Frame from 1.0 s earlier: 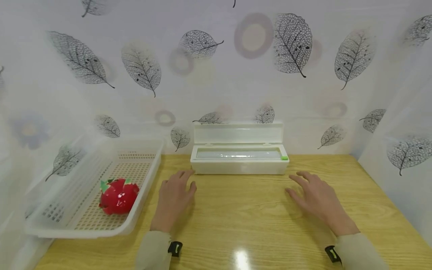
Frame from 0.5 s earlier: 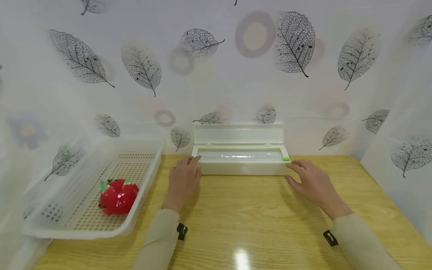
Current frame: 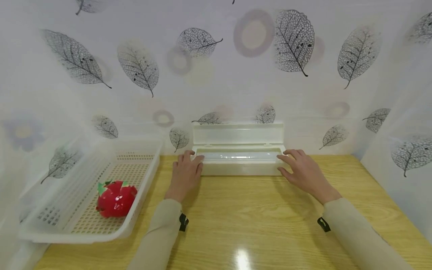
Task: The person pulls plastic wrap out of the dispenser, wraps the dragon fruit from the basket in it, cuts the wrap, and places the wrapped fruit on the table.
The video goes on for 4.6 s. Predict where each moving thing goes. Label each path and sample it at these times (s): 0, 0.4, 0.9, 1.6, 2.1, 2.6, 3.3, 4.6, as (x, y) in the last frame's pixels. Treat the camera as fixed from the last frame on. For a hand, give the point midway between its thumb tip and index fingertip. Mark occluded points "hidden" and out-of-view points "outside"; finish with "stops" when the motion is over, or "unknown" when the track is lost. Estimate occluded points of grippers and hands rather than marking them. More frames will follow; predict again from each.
left hand: (202, 161) (203, 159) (204, 157) (204, 154) (204, 151) (205, 149) (205, 152) (202, 148)
right hand: (279, 163) (277, 164) (272, 161) (273, 161) (274, 153) (272, 147) (272, 151) (278, 147)

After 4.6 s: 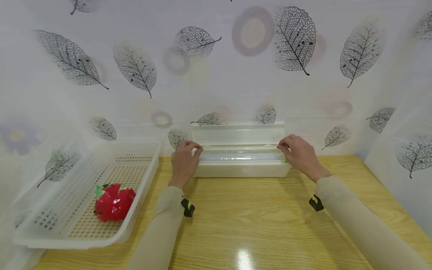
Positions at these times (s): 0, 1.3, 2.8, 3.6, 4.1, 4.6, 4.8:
left hand: (202, 149) (201, 143) (199, 138) (196, 135) stops
right hand: (279, 148) (282, 144) (283, 138) (287, 133) stops

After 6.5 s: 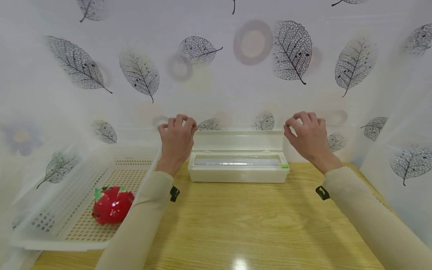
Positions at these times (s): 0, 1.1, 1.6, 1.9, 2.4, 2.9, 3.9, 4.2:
clear plastic wrap: (240, 146) (238, 144) (239, 143) (239, 143) (239, 142) (240, 140) (240, 136) (240, 136)
left hand: (194, 127) (192, 122) (192, 120) (192, 118) (192, 116) (191, 112) (191, 105) (190, 104)
right hand: (288, 126) (287, 120) (288, 118) (289, 116) (289, 114) (291, 111) (293, 104) (293, 102)

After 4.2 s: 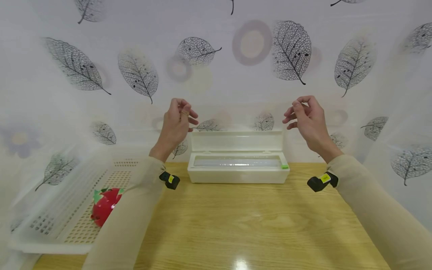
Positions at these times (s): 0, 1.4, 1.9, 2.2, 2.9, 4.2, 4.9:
clear plastic wrap: (239, 137) (239, 132) (239, 131) (239, 130) (239, 129) stops
left hand: (189, 105) (188, 96) (187, 94) (186, 93) (186, 91) (185, 87) (184, 84)
right hand: (293, 103) (295, 93) (293, 91) (294, 90) unknown

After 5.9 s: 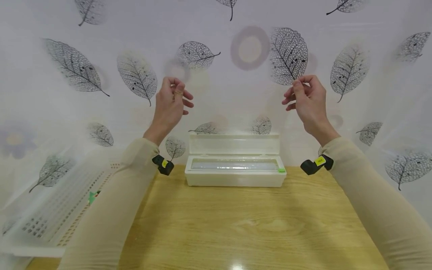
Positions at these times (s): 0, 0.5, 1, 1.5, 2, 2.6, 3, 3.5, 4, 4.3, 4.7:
clear plastic wrap: (237, 127) (236, 126) (237, 124) (237, 123) (237, 123) (237, 122) (238, 121) (238, 119) (239, 117) stops
left hand: (182, 83) (183, 80) (182, 78) (182, 76) (181, 74) (181, 76) (181, 72) (181, 67) (180, 63) (179, 60) (178, 59)
right hand: (294, 81) (295, 78) (296, 76) (297, 74) (298, 72) (298, 70) (300, 67) (301, 64) (304, 61) (304, 59) (308, 58)

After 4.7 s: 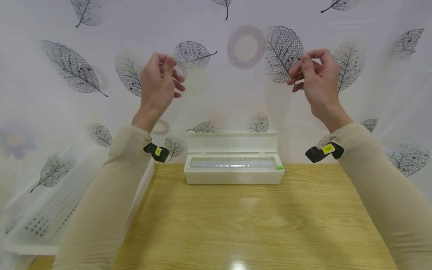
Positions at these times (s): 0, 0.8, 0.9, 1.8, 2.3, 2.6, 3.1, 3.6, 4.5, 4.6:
clear plastic wrap: (236, 114) (237, 120) (237, 122) (237, 129) (237, 133) (237, 138) (238, 145) (239, 154) (238, 163) (238, 165)
left hand: (175, 59) (170, 75) (171, 77) (175, 90) (176, 100) (177, 109) (180, 122) (184, 137) (188, 149) (190, 150)
right hand: (302, 57) (309, 72) (310, 73) (305, 84) (304, 91) (304, 102) (303, 114) (304, 131) (295, 144) (294, 146)

